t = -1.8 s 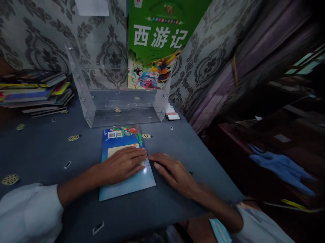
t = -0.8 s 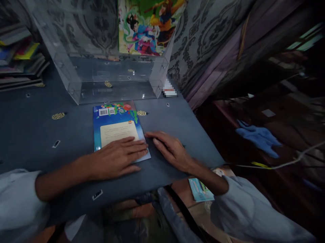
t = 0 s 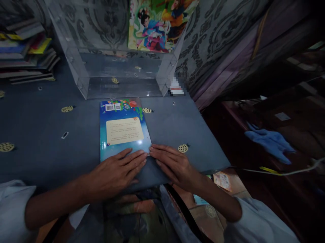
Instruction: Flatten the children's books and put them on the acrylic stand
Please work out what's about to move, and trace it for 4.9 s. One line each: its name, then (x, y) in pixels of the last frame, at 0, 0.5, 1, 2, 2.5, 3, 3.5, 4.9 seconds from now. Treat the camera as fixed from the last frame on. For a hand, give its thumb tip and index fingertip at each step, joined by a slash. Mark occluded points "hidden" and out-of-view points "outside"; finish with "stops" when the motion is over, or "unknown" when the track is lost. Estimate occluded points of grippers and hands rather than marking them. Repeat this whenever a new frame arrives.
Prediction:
left hand: (139, 178)/(146, 163) (106, 186)/(116, 171) (101, 176)/(110, 163) (102, 121)/(107, 118) (104, 111)/(108, 106) (108, 112)/(109, 105) (119, 108)/(121, 102) (117, 109)/(121, 103)
right hand: (158, 161)/(148, 154) (155, 161)/(146, 157) (110, 171)/(99, 155) (101, 116)/(94, 111) (114, 112)/(108, 104) (137, 110)/(131, 102) stops

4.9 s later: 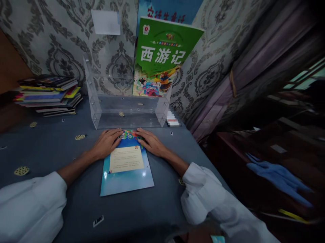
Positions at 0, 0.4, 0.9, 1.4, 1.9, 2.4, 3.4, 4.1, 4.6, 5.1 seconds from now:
left hand: (121, 138)/(124, 132) (121, 138)/(125, 132) (120, 138)/(124, 132) (122, 139)/(127, 133) (121, 139)/(129, 133) (133, 140)/(137, 133) (140, 142)/(141, 134) (141, 143)/(142, 136) (143, 155)/(146, 149) (148, 210)/(152, 175)
right hand: (138, 141)/(133, 133) (138, 140)/(133, 133) (137, 140)/(133, 133) (139, 142)/(134, 133) (139, 142)/(134, 134) (139, 141)/(137, 128) (145, 138)/(141, 125) (146, 139)/(140, 126) (145, 140)/(137, 131) (145, 150)/(135, 142)

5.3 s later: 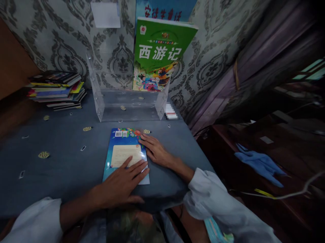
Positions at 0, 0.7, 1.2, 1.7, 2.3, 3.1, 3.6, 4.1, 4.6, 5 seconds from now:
blue children's picture book: (126, 155) (116, 167) (119, 130) (125, 137) stops
left hand: (143, 202)/(150, 171) (107, 195)/(127, 184) (93, 117)/(96, 118) (106, 129)/(104, 124) (104, 128)/(110, 126) (99, 125)/(105, 118) (100, 127)/(105, 118) (105, 129)/(110, 123) (107, 130)/(111, 125) (118, 131)/(120, 127)
right hand: (146, 149)/(137, 141) (150, 159)/(142, 150) (150, 122)/(149, 123) (145, 125)/(146, 124) (125, 138)/(121, 138) (102, 148)/(97, 147) (105, 134)/(102, 129) (113, 133)/(111, 126) (142, 128)/(138, 123) (146, 123)/(141, 119)

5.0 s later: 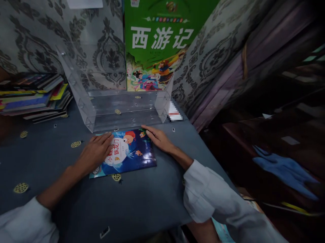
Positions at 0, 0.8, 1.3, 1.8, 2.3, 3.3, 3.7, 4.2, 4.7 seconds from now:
left hand: (113, 145)/(115, 137) (146, 139)/(150, 133) (145, 138)/(149, 133) (143, 138)/(149, 133) (145, 140)/(149, 134) (149, 158)/(154, 147) (151, 167)/(155, 154) (153, 181)/(154, 163) (148, 192)/(145, 166)
right hand: (146, 132)/(139, 126) (150, 126)/(141, 122) (151, 128)/(142, 125) (153, 146)/(145, 138) (151, 149)/(144, 141) (155, 168)/(147, 155) (156, 175)/(149, 161) (159, 180)/(150, 166) (159, 180)/(150, 166)

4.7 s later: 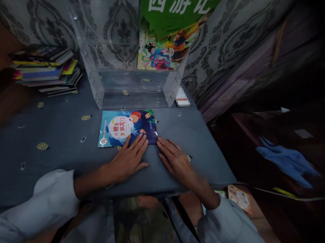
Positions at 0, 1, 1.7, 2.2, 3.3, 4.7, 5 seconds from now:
left hand: (149, 163)/(148, 142) (126, 165)/(122, 144) (119, 159)/(110, 140) (119, 158)/(110, 139) (118, 159)/(109, 138) (122, 124)/(116, 113) (122, 125)/(117, 113)
right hand: (160, 154)/(153, 142) (144, 157)/(135, 145) (106, 157)/(101, 140) (101, 138)/(97, 127) (135, 122)/(138, 112) (124, 127)/(125, 114) (138, 122)/(140, 111)

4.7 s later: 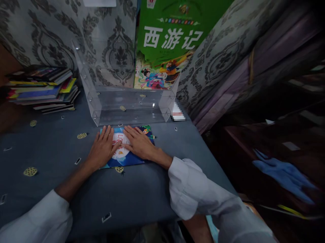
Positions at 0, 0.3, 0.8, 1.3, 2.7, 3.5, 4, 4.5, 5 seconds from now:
blue children's picture book: (126, 146) (126, 146) (123, 168) (122, 188) (138, 138) (136, 147) stops
left hand: (119, 141)/(113, 129) (120, 142)/(114, 129) (118, 156)/(120, 139) (117, 160)/(125, 146) (110, 143)/(114, 130) (136, 147)/(133, 131) (134, 148)/(134, 133) (131, 146)/(130, 132) (130, 147)/(120, 132)
right hand: (122, 145)/(123, 131) (136, 139)/(137, 127) (140, 184)/(143, 153) (145, 216)/(140, 187) (160, 146)/(160, 157) (158, 151)/(162, 144) (128, 146)/(128, 134) stops

